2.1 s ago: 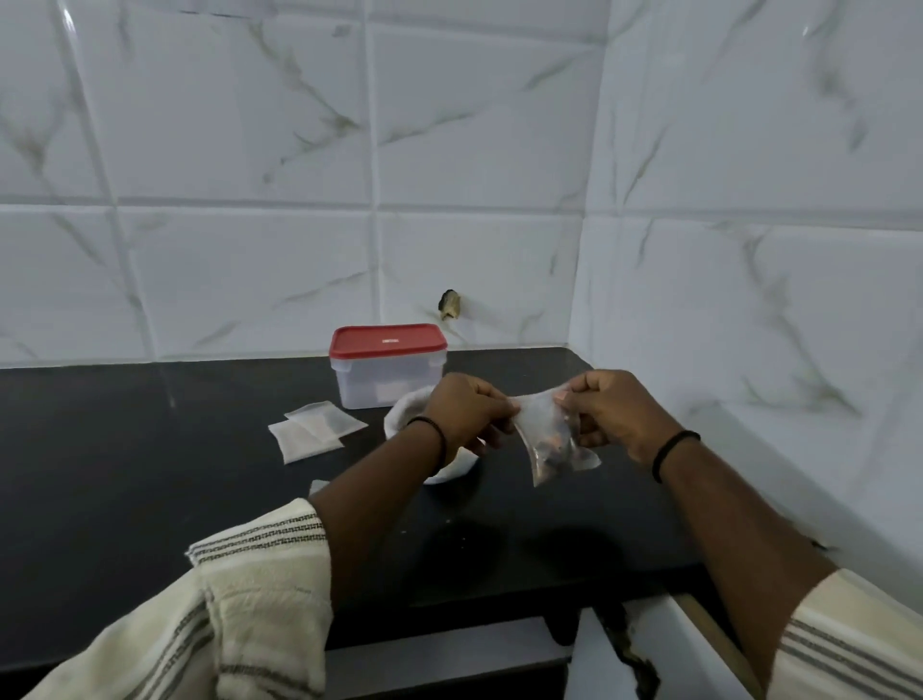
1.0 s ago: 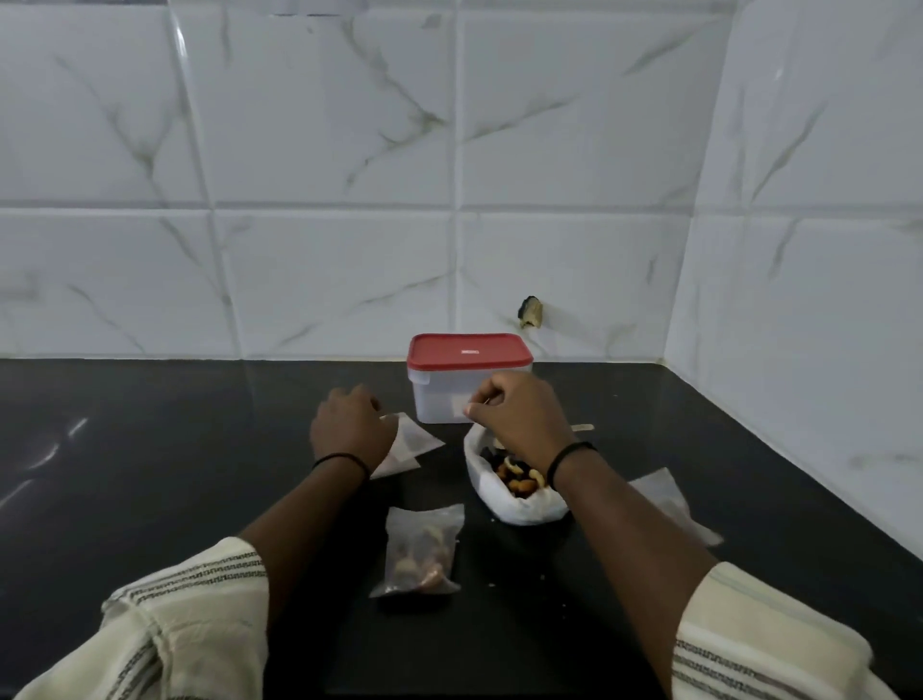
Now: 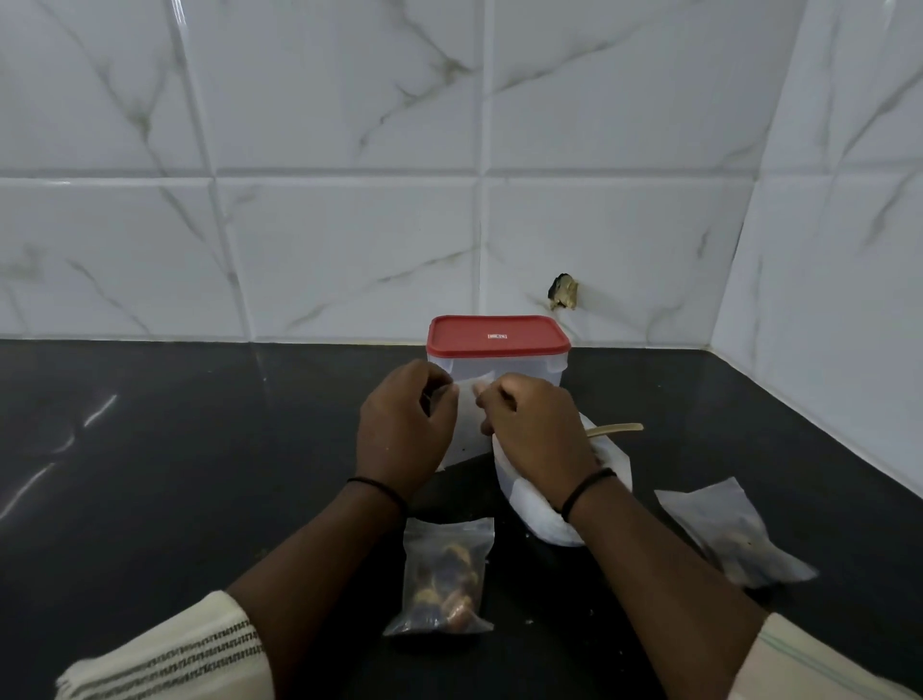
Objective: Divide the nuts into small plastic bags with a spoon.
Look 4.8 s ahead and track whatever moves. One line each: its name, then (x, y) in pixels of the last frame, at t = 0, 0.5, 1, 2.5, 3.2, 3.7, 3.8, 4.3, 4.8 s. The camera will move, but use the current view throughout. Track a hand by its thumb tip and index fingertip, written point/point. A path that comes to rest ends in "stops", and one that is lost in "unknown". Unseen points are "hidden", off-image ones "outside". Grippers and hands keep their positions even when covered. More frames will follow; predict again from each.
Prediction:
small clear zip bag: (466, 411) (487, 393) (477, 402) (474, 403) (482, 395) (481, 420) (478, 421) (479, 411) (475, 421)
left hand: (452, 389)/(448, 390) (490, 402)/(481, 389) (480, 403)/(471, 392) (462, 404)/(444, 425) (468, 401)/(447, 419) (507, 451)/(494, 363) (508, 444)/(491, 372) (494, 435)/(482, 374) (504, 431)/(488, 404)
right hand: (478, 380)/(485, 410) (497, 375)/(489, 394) (486, 390)/(478, 388) (494, 391)/(499, 391) (513, 390)/(512, 401) (482, 397)/(487, 410) (479, 399)/(489, 414) (486, 387)/(501, 388) (488, 369)/(466, 426)

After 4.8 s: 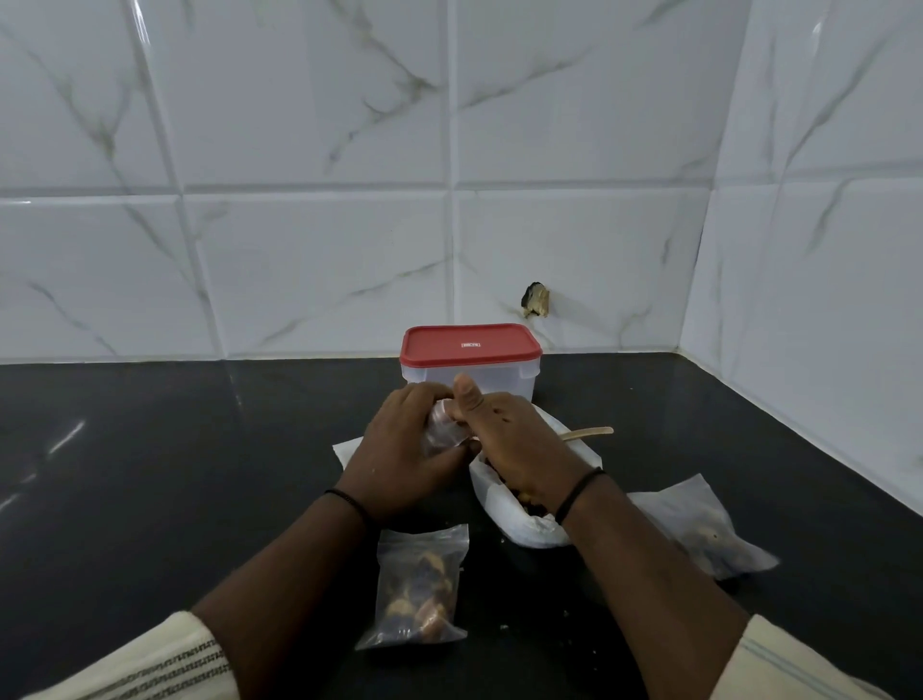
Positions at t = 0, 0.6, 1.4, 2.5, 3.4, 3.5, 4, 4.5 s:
small clear zip bag: (443, 426) (436, 429) (428, 409) (421, 427) (400, 443) (402, 447) (412, 432) (436, 434)
left hand: (476, 437)/(459, 411) (473, 447)/(454, 415) (450, 409)/(430, 375) (406, 390)/(423, 422) (379, 387)/(400, 419) (379, 388)/(401, 417) (385, 361)/(414, 395) (469, 470)/(460, 413)
right hand: (455, 375)/(439, 434) (458, 369)/(426, 435) (485, 353)/(430, 393) (450, 368)/(424, 442) (429, 404)/(408, 441) (422, 397)/(406, 451) (432, 395)/(420, 467) (454, 380)/(420, 449)

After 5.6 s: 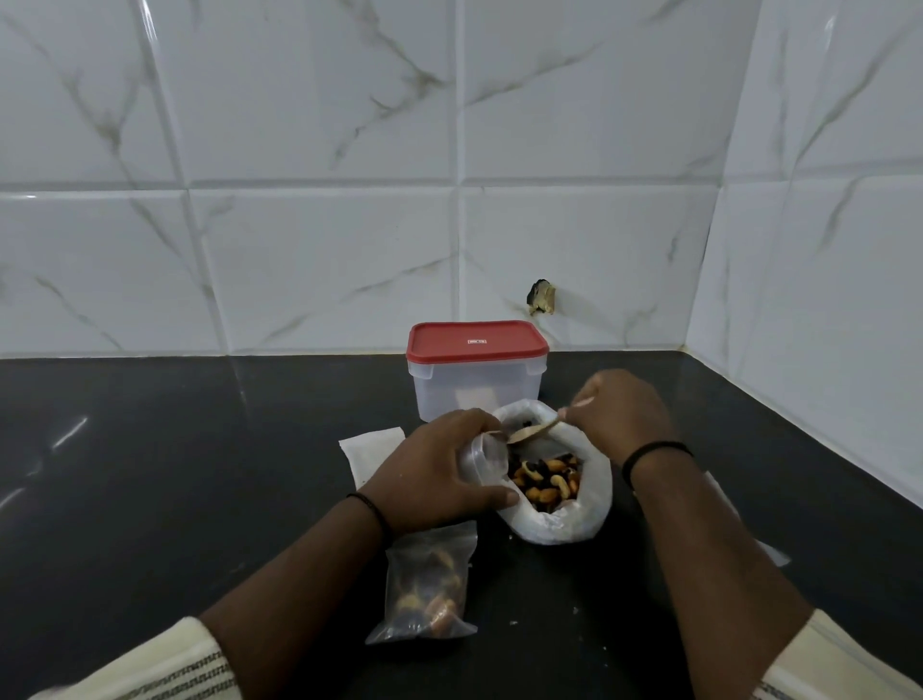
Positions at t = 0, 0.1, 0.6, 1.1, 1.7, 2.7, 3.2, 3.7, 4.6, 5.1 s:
small clear zip bag: (483, 459) (494, 472) (462, 466) (479, 487) (466, 479) (446, 438) (439, 419) (445, 432) (446, 418) (436, 411)
small wooden spoon: (547, 424) (545, 412) (541, 405) (513, 431) (512, 422) (545, 395) (517, 407) (541, 409) (515, 380) (479, 378)
white plastic bag of mixed nuts: (548, 478) (548, 478) (530, 465) (524, 472) (515, 468) (486, 465) stops
left hand: (517, 493)/(508, 436) (526, 517)/(524, 453) (486, 491)/(488, 475) (510, 518)/(504, 493) (491, 508)/(491, 492) (481, 452)/(457, 436) (438, 435)/(439, 406) (450, 438)/(446, 411) (479, 431)/(455, 403) (472, 416)/(444, 399)
right hand: (557, 412)/(575, 418) (547, 388)/(556, 397) (548, 356)/(542, 365) (503, 418)/(505, 395) (507, 405)/(518, 389) (549, 373)/(564, 376) (523, 384)/(536, 390) (547, 388)/(558, 393) (534, 363)/(536, 372) (488, 369)/(486, 362)

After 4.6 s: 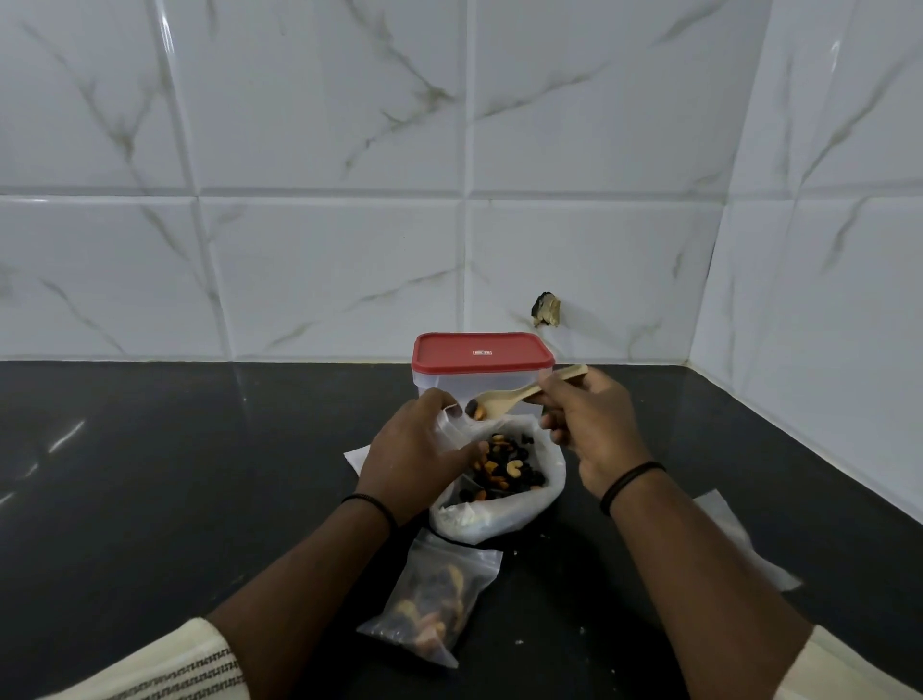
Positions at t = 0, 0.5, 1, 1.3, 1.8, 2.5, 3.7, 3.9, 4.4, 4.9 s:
small wooden spoon: (522, 393) (487, 390) (541, 413) (541, 420) (532, 435) (503, 403) (528, 426) (527, 430) (526, 439) (513, 402)
right hand: (540, 376)/(542, 385) (496, 381)/(493, 374) (543, 395)/(547, 403) (545, 399)/(553, 412) (541, 420)/(537, 421) (515, 386)/(516, 387) (536, 407)/(534, 407) (536, 414)/(535, 414) (547, 422)/(544, 425) (533, 386)/(532, 391)

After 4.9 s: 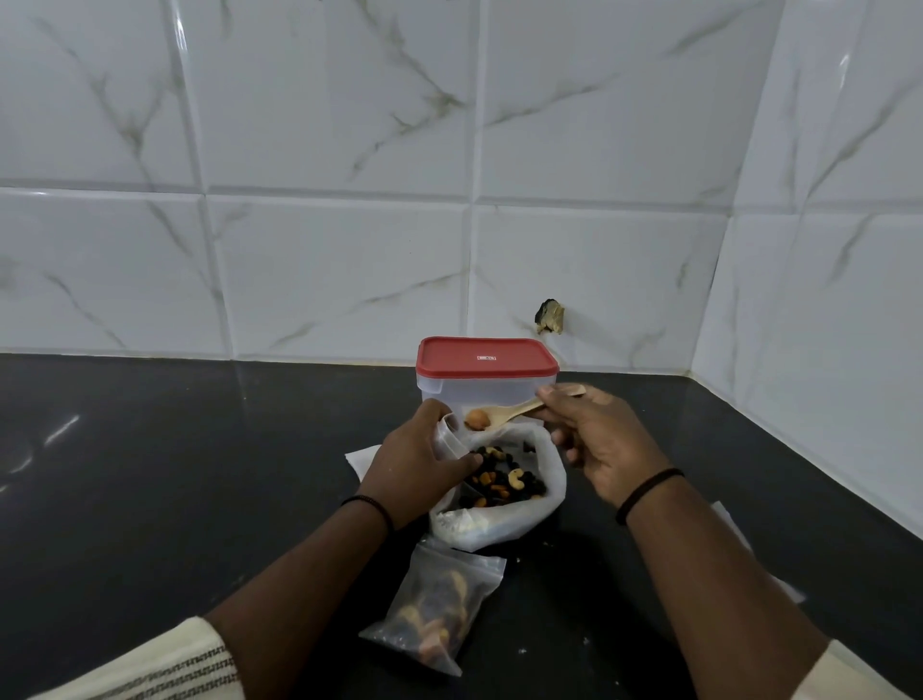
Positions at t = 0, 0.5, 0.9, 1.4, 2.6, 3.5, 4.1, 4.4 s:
small clear zip bag: (451, 437) (448, 437) (448, 437) (447, 439) (448, 439) (427, 418) (430, 424) (434, 425)
small wooden spoon: (518, 408) (496, 414) (532, 426) (528, 441) (520, 419) (491, 390) (534, 442) (519, 453)
left hand: (479, 456)/(457, 421) (478, 454)/(456, 419) (476, 455)/(454, 424) (478, 456)/(454, 424) (478, 456)/(454, 423) (473, 419)/(455, 405) (463, 428)/(442, 418) (464, 431)/(446, 422)
right hand: (538, 392)/(537, 397) (507, 414)/(489, 403) (541, 411)/(533, 406) (539, 421)/(540, 438) (547, 408)/(542, 427) (518, 384)/(510, 389) (555, 434)/(553, 453) (541, 438)/(535, 455)

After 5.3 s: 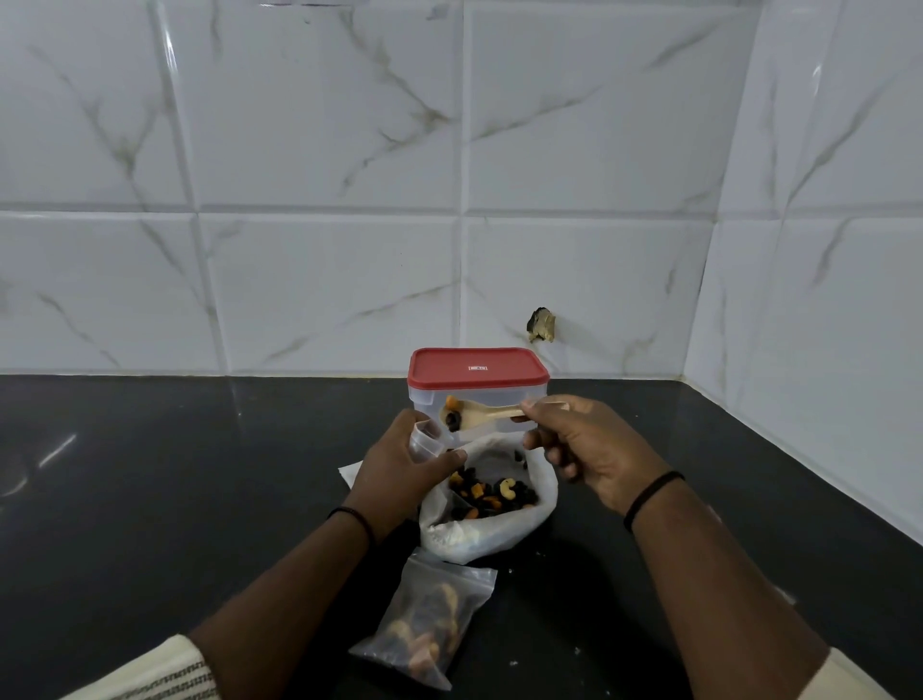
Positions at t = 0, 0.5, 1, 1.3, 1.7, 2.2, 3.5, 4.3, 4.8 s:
small wooden spoon: (499, 414) (476, 407) (522, 450) (505, 463) (502, 463) (499, 467) (503, 431) (468, 418) (492, 417)
right hand: (521, 403)/(517, 416) (508, 409)/(495, 403) (541, 440)/(540, 459) (529, 453)/(525, 470) (522, 461)/(519, 478) (520, 464)/(516, 480) (537, 433)/(527, 452) (495, 422)/(484, 418) (522, 421)/(521, 438)

